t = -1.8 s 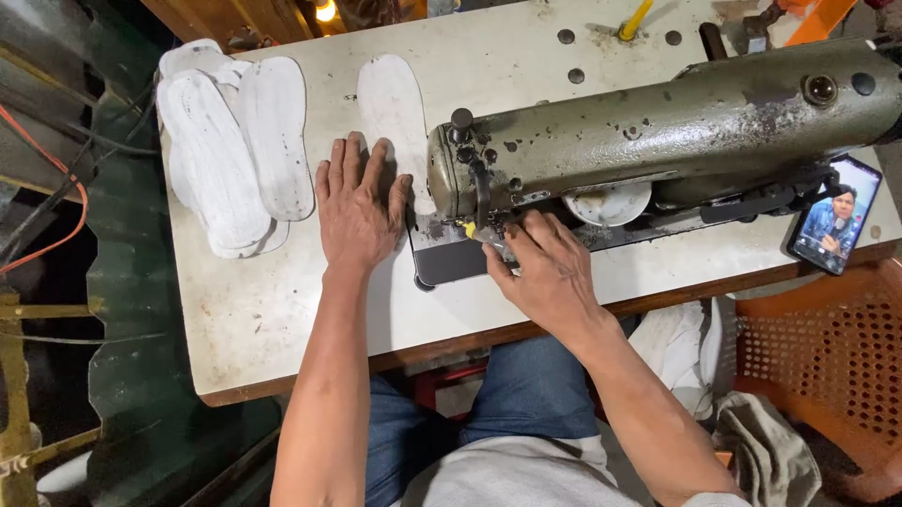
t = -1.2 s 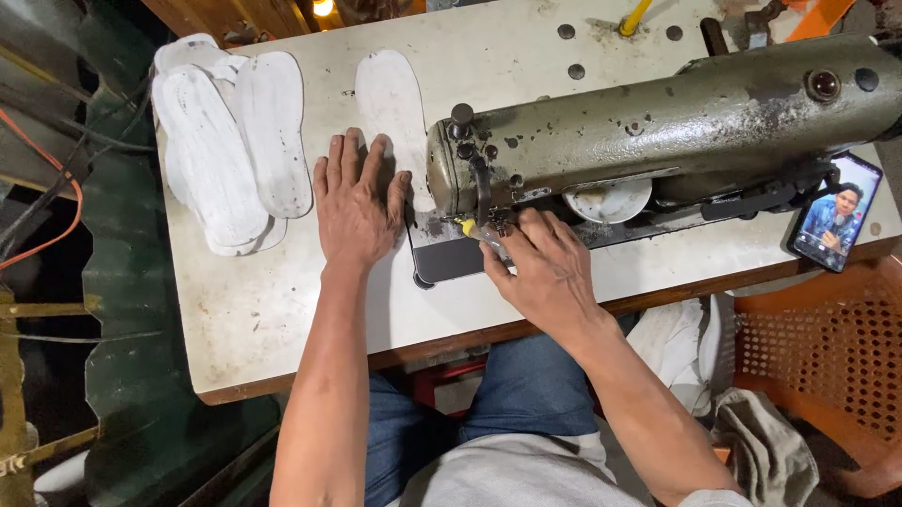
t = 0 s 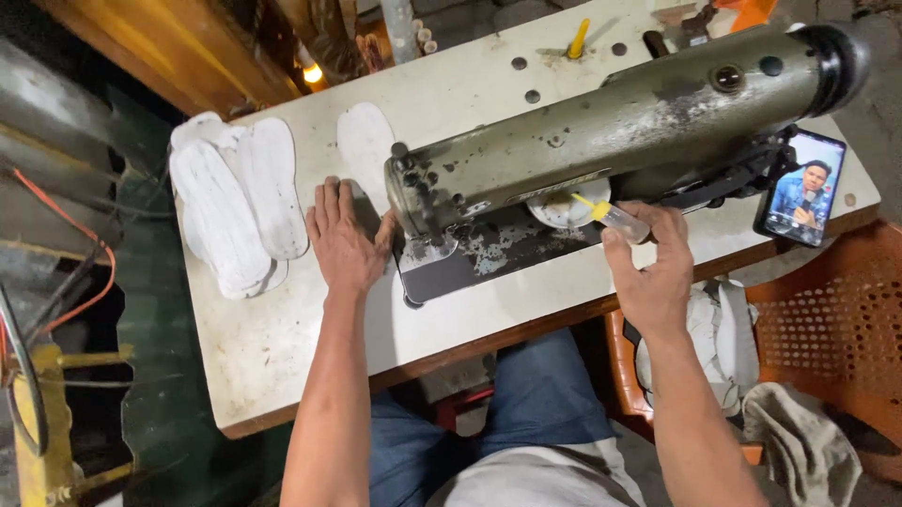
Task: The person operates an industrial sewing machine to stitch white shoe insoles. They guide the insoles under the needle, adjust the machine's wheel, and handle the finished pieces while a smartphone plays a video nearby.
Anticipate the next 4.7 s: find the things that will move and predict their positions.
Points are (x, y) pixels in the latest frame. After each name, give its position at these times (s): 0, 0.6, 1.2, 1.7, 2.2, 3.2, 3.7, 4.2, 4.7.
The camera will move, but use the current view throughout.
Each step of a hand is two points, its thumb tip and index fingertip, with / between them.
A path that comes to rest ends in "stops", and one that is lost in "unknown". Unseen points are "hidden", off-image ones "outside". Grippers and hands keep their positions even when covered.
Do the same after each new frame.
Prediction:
small oil bottle with yellow nozzle: (620, 221) (607, 224) (569, 219) (562, 213) stops
white shoe insole: (368, 158) (355, 149) (355, 263) (358, 268) (383, 276) (370, 297) (284, 270) (318, 237) (277, 256)
white shoe insole: hidden hidden hidden hidden hidden hidden hidden (712, 348) (677, 352)
beige cloth rag: (801, 448) (801, 448) (801, 448) (801, 448) (801, 448) (780, 439) (782, 436) (787, 442) (787, 442)
left hand: (394, 213)/(347, 184) (344, 218)/(337, 198) (335, 309)/(346, 268) (341, 331)/(344, 296) (377, 310)/(364, 298) (356, 342)/(346, 332) (240, 317)/(242, 318) (377, 287)/(346, 279) (332, 317)/(299, 310)
right hand: (611, 229)/(625, 211) (613, 233)/(631, 219) (583, 224)/(596, 203) (549, 206)/(578, 225) (742, 300)/(720, 290) (768, 454)/(789, 475) (781, 445)/(828, 453) (685, 385)/(693, 377) (714, 346)/(734, 352)

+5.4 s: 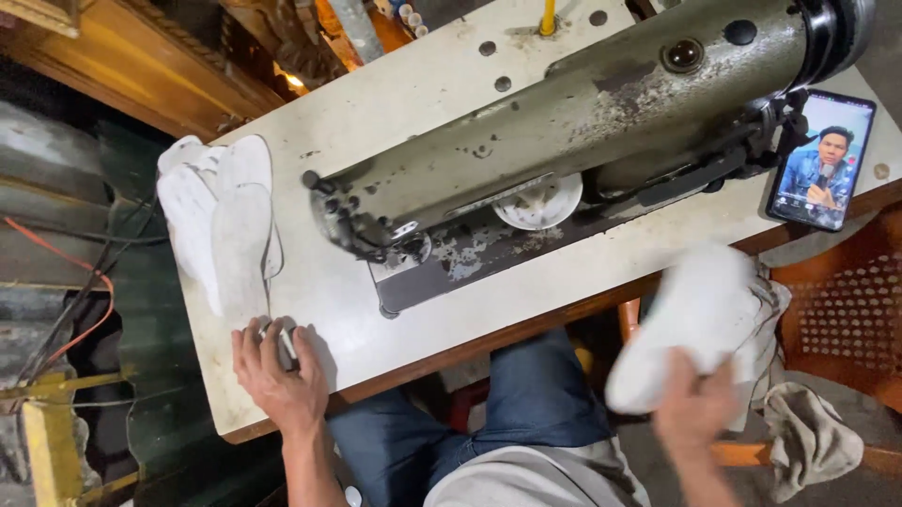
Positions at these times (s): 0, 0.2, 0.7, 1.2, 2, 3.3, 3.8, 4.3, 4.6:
white shoe insole: (684, 327) (489, 355) (417, 353) (420, 342) (419, 339) stops
left hand: (299, 330)/(280, 323) (298, 333)/(272, 322) (403, 330)/(394, 294) (404, 323)/(395, 287) stops
right hand: (683, 354)/(702, 343) (510, 369)/(504, 364) (433, 365)/(422, 346) (656, 212)/(641, 216) outside outside outside (860, 0)/outside outside

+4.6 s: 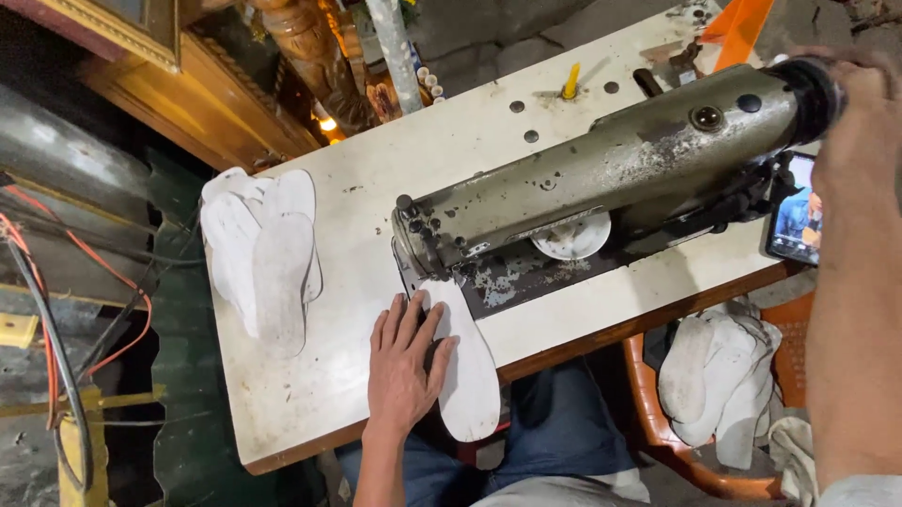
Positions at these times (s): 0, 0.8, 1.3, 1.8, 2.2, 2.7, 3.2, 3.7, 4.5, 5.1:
white shoe insole: (462, 359) (464, 359) (465, 359) (461, 353) (456, 345) (455, 335) (450, 325) (444, 312) (439, 300) (440, 296)
left hand: (450, 341)/(441, 306) (449, 341)/(439, 305) (450, 341)/(439, 306) (441, 337)/(431, 304) (429, 334)/(425, 303) (435, 332)/(428, 305) (436, 334)/(426, 303) (433, 334)/(422, 305) (436, 336)/(425, 307) (444, 338)/(431, 310)
right hand: (824, 72)/(806, 59) (822, 68)/(846, 53) (835, 76)/(812, 57) (833, 63)/(863, 62) (776, 177)/(769, 167) (495, 366)/(481, 337) (482, 361)/(475, 331) (475, 352)/(466, 320) (469, 346)/(463, 311) (471, 345)/(466, 313)

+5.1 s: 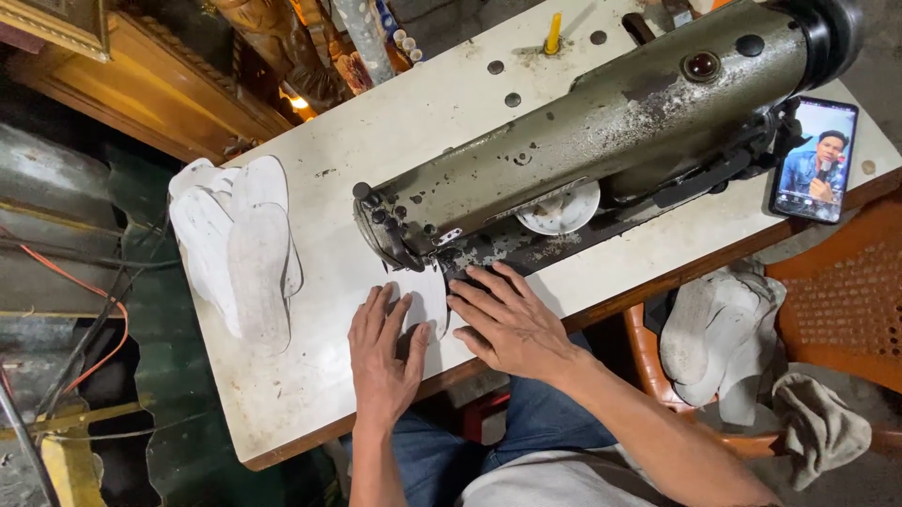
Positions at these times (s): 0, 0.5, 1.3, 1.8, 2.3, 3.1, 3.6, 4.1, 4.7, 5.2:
white shoe insole: (419, 283) (418, 286) (413, 282) (413, 282) (411, 280) (353, 255) (343, 257) (345, 261) (366, 306) (410, 335)
left hand: (426, 327)/(411, 298) (426, 325)/(409, 293) (395, 272)/(388, 240) (398, 270)/(384, 239) (397, 269)/(383, 238) (396, 292)/(371, 269) (380, 300)/(351, 274) (354, 274)/(337, 246) (371, 346)/(351, 325) (426, 399)/(414, 380)
right hand: (454, 332)/(447, 299) (455, 330)/(445, 298) (452, 332)/(439, 296) (440, 327)/(436, 294) (435, 328)/(437, 288) (436, 330)/(435, 287) (435, 331)/(434, 289) (436, 331)/(438, 291) (441, 326)/(442, 291) (434, 349)/(427, 310)

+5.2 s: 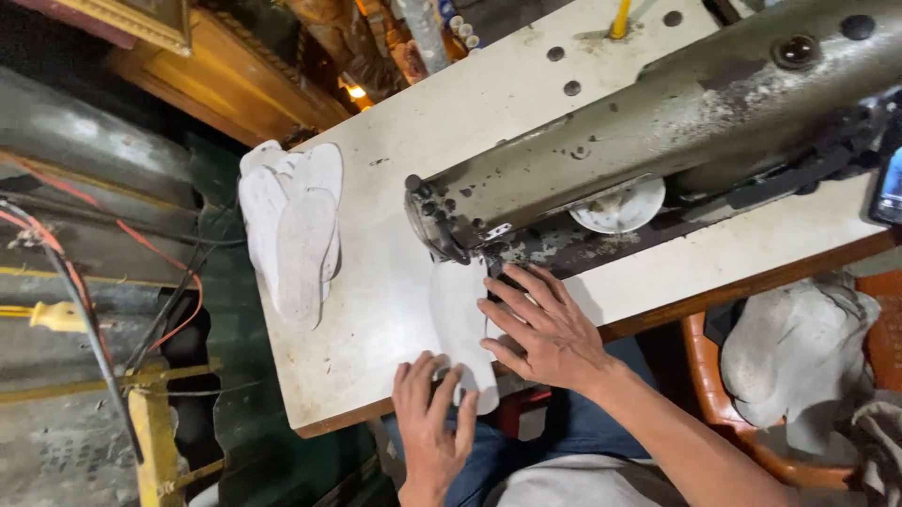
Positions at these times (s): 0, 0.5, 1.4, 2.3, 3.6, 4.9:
white shoe insole: (304, 258) (302, 244) (305, 222) (267, 240) (265, 252) (265, 252)
white shoe insole: (459, 327) (461, 330) (465, 316) (464, 305) (468, 287) (467, 280)
left hand: (472, 392)/(461, 371) (333, 278)/(282, 258) (324, 233)/(281, 219) (263, 244)/(247, 275) (479, 305)/(451, 271) (454, 274)/(443, 239)
right hand: (483, 343)/(478, 303) (478, 378)/(472, 334) (480, 373)/(487, 334) (478, 353)/(480, 316) (491, 333)/(487, 303) (484, 341)/(483, 300)

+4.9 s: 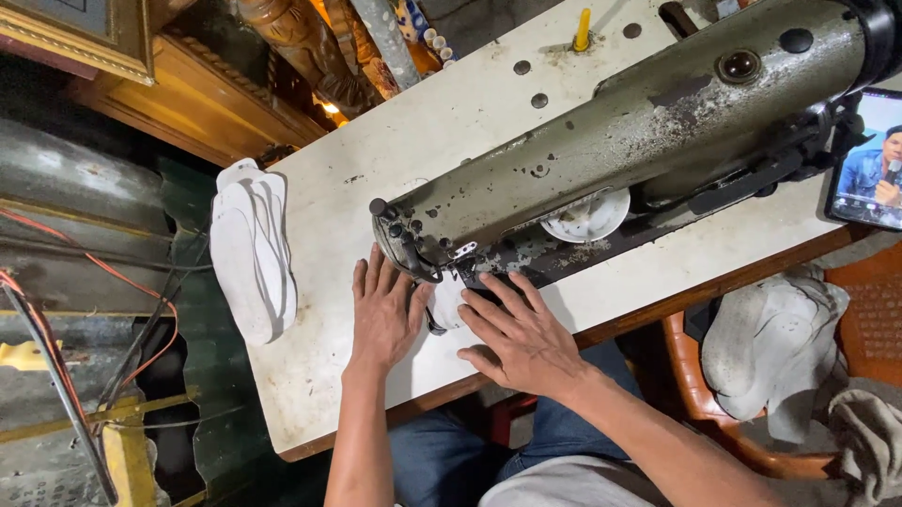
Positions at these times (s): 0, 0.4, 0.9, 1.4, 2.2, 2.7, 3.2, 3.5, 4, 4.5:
white shoe insole: (443, 293) (438, 290) (434, 288) (431, 284) (387, 281) (391, 293) (420, 319) (437, 327) (460, 333) (459, 332)
white shoe insole: hidden hidden hidden hidden hidden (754, 330) (757, 332) (745, 340) (621, 352) (569, 359)
left hand: (430, 287)/(419, 252) (419, 279)/(410, 247) (413, 269)/(408, 234) (412, 260)/(406, 229) (404, 292)/(382, 275) (410, 323)/(394, 301) (445, 361)/(424, 339) (466, 376)/(445, 352) (498, 404)/(476, 364) (496, 403)/(474, 362)
right hand: (459, 353)/(458, 313) (458, 354)/(457, 312) (451, 357)/(454, 305) (450, 360)/(453, 307) (668, 377)/(679, 350) (716, 355)/(755, 347) (725, 348)/(743, 348) (727, 366)/(745, 377) (641, 385)/(648, 368) (603, 397)/(584, 359)

